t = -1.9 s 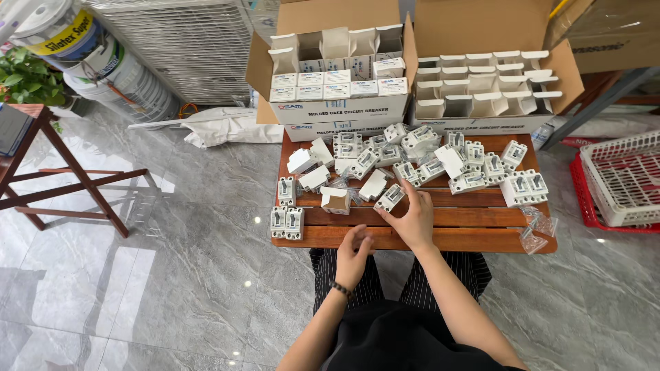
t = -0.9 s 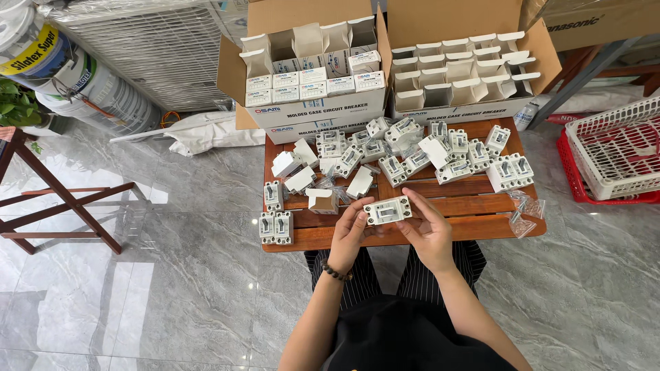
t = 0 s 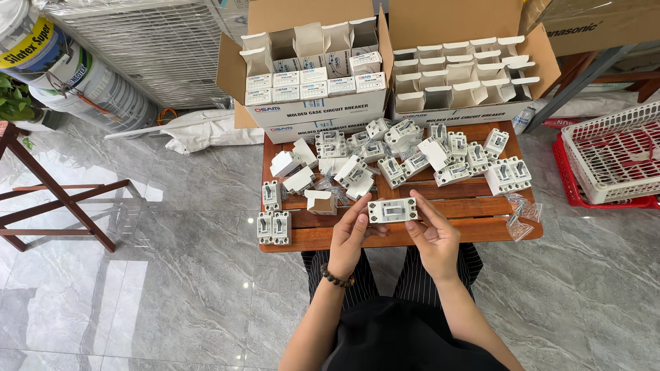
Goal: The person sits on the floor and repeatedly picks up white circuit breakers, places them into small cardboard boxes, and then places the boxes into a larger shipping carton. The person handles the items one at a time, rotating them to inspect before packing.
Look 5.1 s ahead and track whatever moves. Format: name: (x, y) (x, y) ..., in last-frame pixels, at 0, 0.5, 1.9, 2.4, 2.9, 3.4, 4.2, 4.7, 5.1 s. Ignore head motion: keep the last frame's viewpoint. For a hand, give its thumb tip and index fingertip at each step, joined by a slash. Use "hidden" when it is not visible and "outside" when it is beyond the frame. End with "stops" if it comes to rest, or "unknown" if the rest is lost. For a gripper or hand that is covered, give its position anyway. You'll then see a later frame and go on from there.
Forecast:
left hand: (363, 217)/(369, 196) (373, 227)/(374, 200) (373, 228)/(373, 198) (369, 225)/(370, 204) (370, 220)/(370, 204) (386, 227)/(372, 208) (392, 231)/(375, 197) (377, 217)/(377, 198) (379, 218)/(385, 205)
right hand: (408, 222)/(417, 198) (418, 221)/(422, 195) (412, 230)/(413, 206) (416, 220)/(422, 201) (420, 213)/(421, 199) (424, 211)/(414, 201) (417, 218)/(424, 196) (405, 225)/(411, 204) (413, 217)/(415, 199)

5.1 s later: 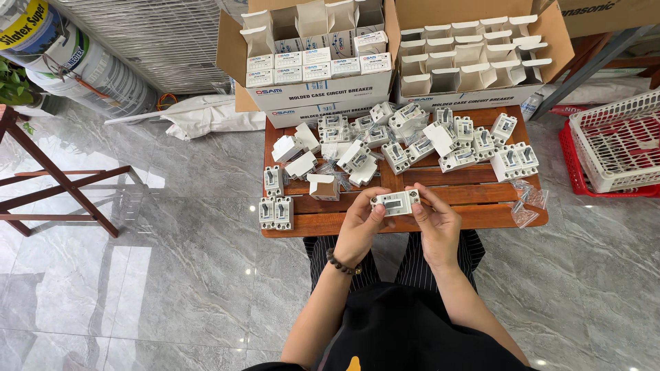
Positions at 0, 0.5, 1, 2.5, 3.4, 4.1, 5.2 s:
white circuit breaker: (395, 203) (392, 207) (407, 212) (399, 211) (399, 213) (406, 208) (399, 206)
left hand: (381, 205)/(388, 192) (395, 210)/(385, 202) (396, 226)/(392, 201) (381, 219)/(374, 186) (370, 224)/(375, 200) (385, 221)/(387, 204) (380, 216)/(378, 208)
right hand: (416, 204)/(419, 185) (414, 207)/(415, 188) (430, 203)/(414, 187) (409, 232)/(423, 193) (415, 228)/(424, 200) (447, 210)/(430, 201) (428, 206)/(416, 208)

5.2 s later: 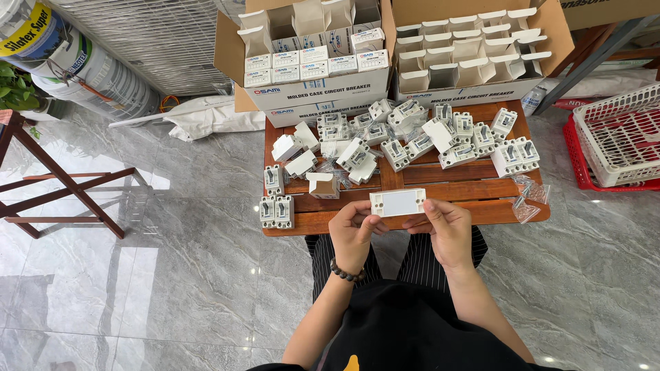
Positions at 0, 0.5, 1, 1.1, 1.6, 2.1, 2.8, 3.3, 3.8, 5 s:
white circuit breaker: (398, 202) (401, 202) (399, 209) (397, 210) (396, 214) (402, 211) (407, 211) (353, 201) (304, 193) (346, 188)
small white cardboard box: (323, 185) (323, 185) (323, 185) (323, 185) (323, 185) (323, 185) (323, 185) (323, 185) (319, 181) (362, 194)
left hand: (379, 213)/(376, 205) (388, 214)/(377, 206) (385, 213)/(369, 179) (385, 212)/(385, 188) (372, 204)/(387, 213) (375, 203)/(386, 223) (386, 196)/(389, 231) (322, 191)/(335, 212) (276, 186)/(296, 182) (339, 174)/(330, 196)
right hand: (427, 202)/(415, 204) (433, 198)/(420, 213) (428, 199)/(423, 228) (423, 201)/(427, 231) (420, 201)/(424, 229) (388, 216)/(429, 208) (421, 201)/(423, 205) (398, 209)/(393, 196) (324, 196)/(324, 183) (364, 204)/(365, 179)

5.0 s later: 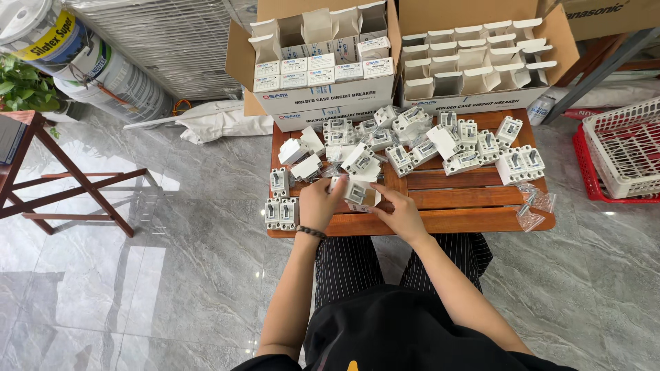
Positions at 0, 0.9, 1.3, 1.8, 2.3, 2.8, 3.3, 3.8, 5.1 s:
white circuit breaker: (353, 192) (354, 198) (359, 201) (371, 198) (372, 200) hidden hidden hidden hidden
small clear bag of screws: hidden hidden hidden (345, 187) (339, 185) (347, 189) (374, 191) (384, 194) (381, 199)
left hand: (346, 177)/(336, 199) (358, 191)/(339, 188) (357, 199)/(352, 191) (335, 194)/(336, 188) (335, 189)/(329, 190) (346, 194)/(347, 197) (384, 213)/(373, 185) (377, 188)/(383, 195) (386, 200)/(380, 189)
right hand: (370, 207)/(371, 183) (361, 209)/(365, 198) (363, 208)/(367, 194) (382, 210)/(381, 182) (382, 211)/(382, 183) (373, 205)/(375, 186) (381, 196)/(388, 188) (391, 196)/(395, 185) (388, 199)/(390, 192)

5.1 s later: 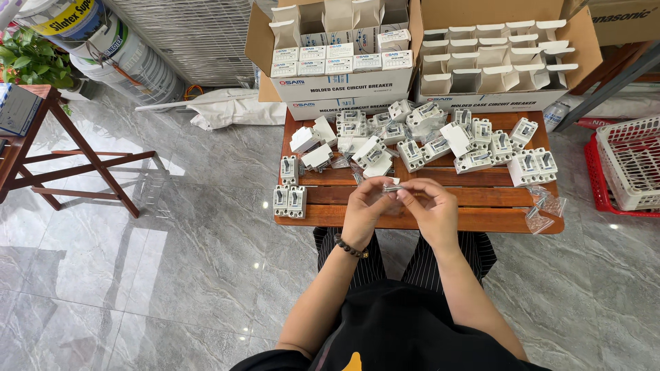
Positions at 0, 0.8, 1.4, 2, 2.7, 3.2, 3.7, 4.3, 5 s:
left hand: (397, 192)/(392, 181) (391, 193)/(389, 184) (374, 188)/(374, 186) (375, 188)/(371, 182) (385, 195)/(381, 180) (381, 194)/(377, 190) (394, 199)/(391, 196) (375, 195)/(376, 190) (370, 192)/(374, 176)
right hand: (399, 191)/(402, 184) (390, 196)/(392, 186) (393, 189)/(391, 187) (394, 187)/(395, 182) (388, 193)/(390, 184) (391, 200)/(392, 189) (396, 202)/(400, 182) (394, 202)/(401, 187) (391, 191)/(388, 192)

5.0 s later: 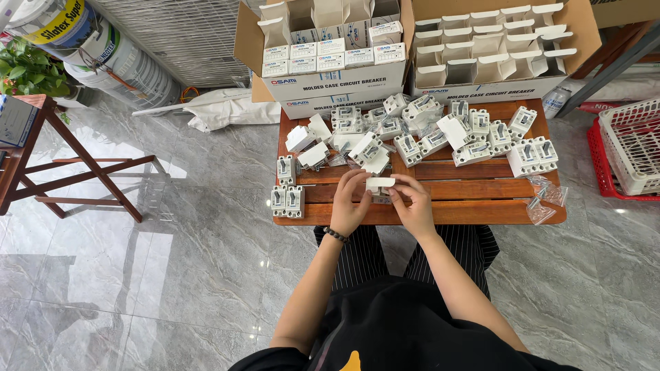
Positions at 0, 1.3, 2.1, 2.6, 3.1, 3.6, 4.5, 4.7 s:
small white cardboard box: (381, 190) (381, 189) (345, 45) (360, 23) (363, 18) (359, 16) (356, 3) (357, 12)
left hand: (367, 189)/(370, 173) (372, 198)/(379, 192) (336, 66)/(329, 33) (354, 31)/(363, 5) (359, 22)/outside (346, 15)/outside (341, 11)/outside (345, 15)/outside
right hand: (388, 187)/(386, 188) (388, 201)/(387, 195) (404, 205)/(412, 183) (403, 208)/(405, 192) (403, 210)/(403, 198) (404, 210)/(402, 201) stops

